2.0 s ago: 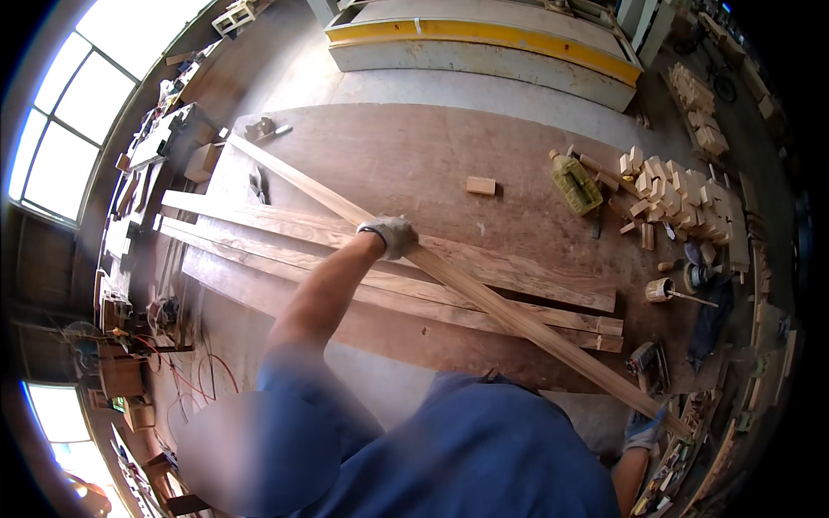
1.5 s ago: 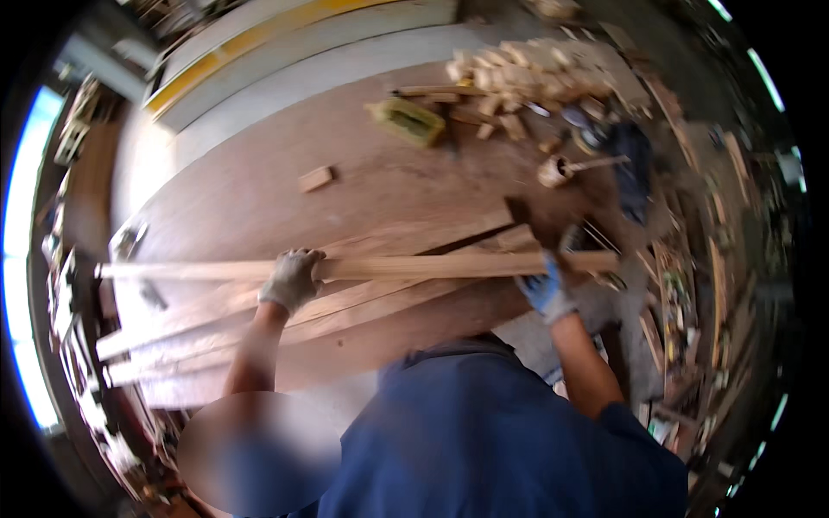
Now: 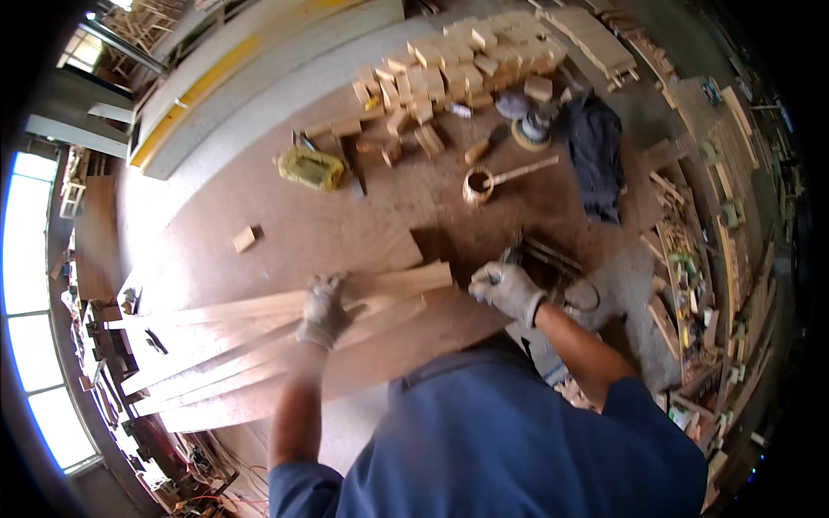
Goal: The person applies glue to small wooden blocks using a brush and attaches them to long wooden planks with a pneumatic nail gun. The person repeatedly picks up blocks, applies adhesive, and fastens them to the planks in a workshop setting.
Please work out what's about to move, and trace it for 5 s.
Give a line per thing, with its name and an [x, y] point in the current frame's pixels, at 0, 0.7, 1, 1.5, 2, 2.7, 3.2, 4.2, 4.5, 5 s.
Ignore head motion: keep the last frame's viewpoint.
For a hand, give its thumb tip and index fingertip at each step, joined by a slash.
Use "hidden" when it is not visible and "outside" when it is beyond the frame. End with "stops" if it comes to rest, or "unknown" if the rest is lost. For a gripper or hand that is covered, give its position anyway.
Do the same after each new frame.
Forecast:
small wooden block: [245, 238] [245, 238] [250, 233] [269, 243] [392, 218] [443, 206] [447, 205] [458, 207] [456, 204] [451, 201]
wooden glue brush stick: [522, 171] [522, 171] [522, 171] [522, 171] [518, 166] [511, 169] [533, 171] [529, 183] [535, 174] [527, 209]
left hand: [363, 305]/[349, 275] [356, 206]/[340, 199] [265, 239]/[261, 228] [278, 247]/[274, 248] [378, 217]/[394, 219] [424, 208]/[446, 203] [431, 208]/[450, 204] [434, 204]/[461, 201] [429, 203]/[459, 200] [426, 200]/[454, 197]
right hand: [471, 289]/[476, 288] [514, 306]/[513, 305] [517, 314]/[518, 313] [529, 271]/[528, 272] [507, 170]/[510, 166] [499, 171]/[499, 176] [535, 166]/[528, 172] [552, 179]/[538, 180] [559, 174]/[544, 172] [546, 209]/[532, 209]

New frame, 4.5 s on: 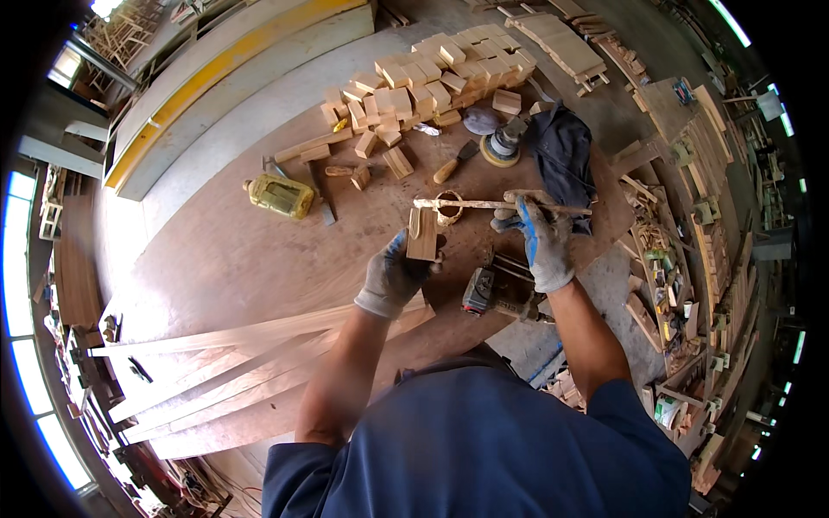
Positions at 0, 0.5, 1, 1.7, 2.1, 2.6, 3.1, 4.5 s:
small wooden block: [422, 233] [418, 229] [410, 232] [409, 230] [404, 226] [397, 221] [395, 220] [417, 296]
wooden glue brush stick: [499, 205] [490, 243] [501, 222] [501, 218] [462, 250] [461, 260] [461, 284] [487, 197]
left hand: [397, 231]/[426, 225] [393, 228]/[421, 223] [412, 244]/[417, 228] [385, 230]/[411, 221] [382, 226]/[406, 216] [376, 223]/[398, 211] [374, 221]/[396, 209] [392, 317]/[398, 286]
right hand: [524, 198]/[510, 196] [511, 236]/[498, 236] [518, 225]/[509, 218] [525, 221]/[511, 215] [487, 279]/[478, 273] [492, 300]/[475, 290] [491, 314]/[474, 312] [480, 245]/[484, 239]

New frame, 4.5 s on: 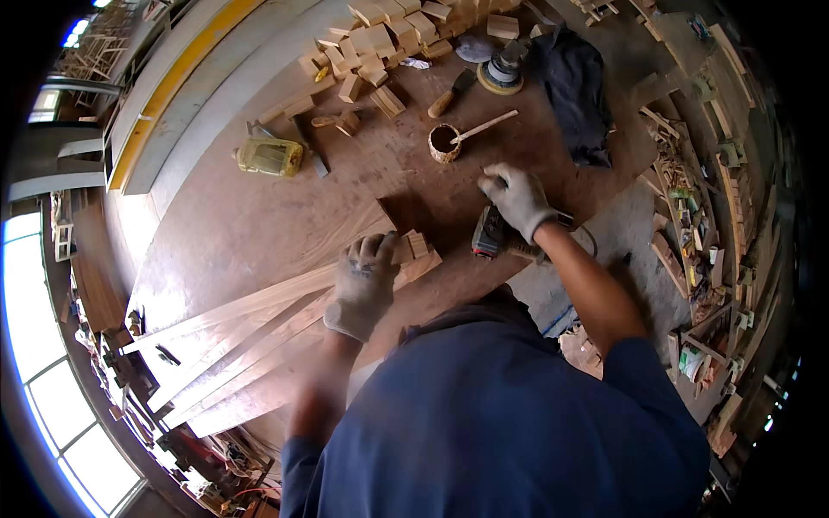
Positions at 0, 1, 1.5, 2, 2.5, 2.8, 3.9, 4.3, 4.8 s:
pneumatic nail gun: [503, 233] [511, 226] [510, 226] [497, 217] [484, 224] [483, 224] [477, 212] [389, 201] [315, 237]
left hand: [394, 268]/[396, 234] [413, 265]/[409, 226] [412, 254]/[411, 234] [413, 254]/[413, 233] [414, 254]/[413, 235] [415, 253]/[413, 235] [416, 254]/[414, 234] [431, 239]/[426, 218] [449, 226]/[445, 215]
right hand: [485, 181]/[489, 174] [509, 248]/[517, 214] [513, 253]/[514, 222] [499, 242]/[492, 228] [488, 247]/[481, 233] [483, 246]/[474, 235] [486, 240]/[474, 224] [456, 209]/[441, 194] [393, 223]/[387, 212]

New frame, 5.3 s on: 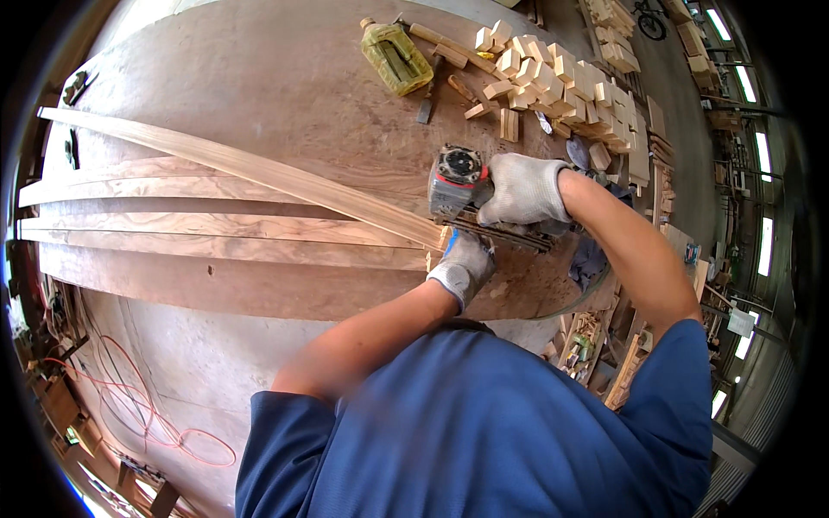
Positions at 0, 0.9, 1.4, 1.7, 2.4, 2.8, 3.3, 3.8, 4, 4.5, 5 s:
long pale wooden plank: [253, 168] [256, 168] [245, 164] [258, 172] [217, 155] [206, 144] [212, 151] [252, 126] [245, 124] [242, 106] [242, 104]
small wooden block: [446, 238] [448, 240] [460, 244] [468, 247] [463, 244] [451, 241] [475, 260] [514, 242] [493, 200] [465, 151] [473, 154]
pneumatic nail gun: [466, 188] [438, 191] [514, 186] [546, 260] [535, 275] [537, 284] stops
long reddish-grained wooden plank: [201, 170] [201, 170] [201, 170] [201, 170] [201, 170] [201, 170] [201, 170] [201, 170] [201, 170] [201, 170] [243, 161]
left hand: [488, 245]/[484, 229] [489, 243]/[485, 232] [471, 246]/[470, 237] [440, 239]/[451, 228] [446, 239]/[449, 224] [429, 240]/[438, 215] [292, 191]/[283, 196] [296, 145]/[297, 160] [267, 124]/[274, 136] [290, 169]/[286, 160] [332, 213]/[324, 195]
right hand: [490, 219]/[506, 209] [472, 213]/[487, 208] [526, 229]/[522, 210] [541, 282]/[544, 271] [505, 276]/[519, 247] [452, 253]/[460, 222] [477, 272]/[487, 251] [508, 249]/[517, 224] [494, 217]/[503, 190] [476, 163]/[477, 147] [442, 208]/[453, 195]

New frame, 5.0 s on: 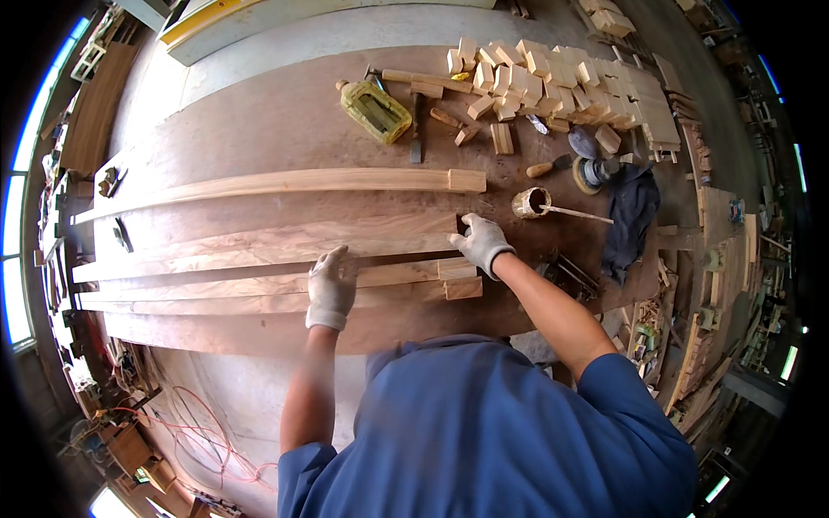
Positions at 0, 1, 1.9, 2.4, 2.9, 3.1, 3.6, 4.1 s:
long reddish-grained wooden plank: [266, 238] [219, 244] [238, 289] [248, 287] [244, 271] [253, 260] [291, 257] [301, 259]
left hand: [353, 263]/[344, 249] [368, 260]/[358, 248] [288, 262]/[301, 257] [313, 265]/[322, 271] [279, 247]/[282, 258] [271, 241]/[275, 246] [288, 247]/[291, 262] [306, 255]/[306, 270]
right hand: [453, 237]/[464, 221] [447, 217]/[447, 192] [574, 300]/[579, 276] [568, 335]/[579, 314] [530, 332]/[544, 315] [513, 314]/[521, 298] [504, 308]/[516, 290] [504, 317]/[524, 284]

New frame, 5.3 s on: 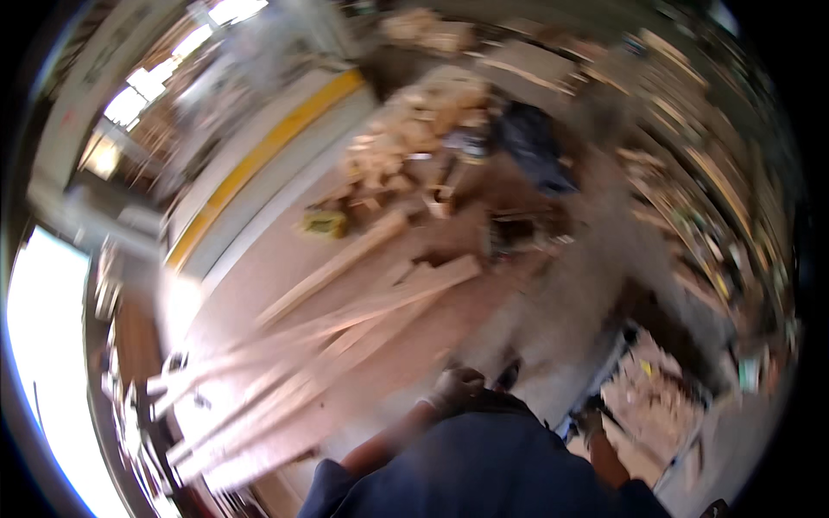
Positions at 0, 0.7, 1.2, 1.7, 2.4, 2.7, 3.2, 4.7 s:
left hand: [477, 391]/[479, 382] [457, 403]/[461, 400] [488, 447]/[488, 447] [554, 414]/[548, 416] [594, 374]/[591, 376] [615, 371]/[611, 370] [623, 366]/[622, 365] [622, 363]/[627, 357]
right hand: [568, 412]/[568, 415] [446, 517]/outside outside [503, 502]/[495, 504] [559, 469]/[550, 471] [588, 446]/[578, 448] [580, 429]/[571, 430] [545, 472]/[543, 478]

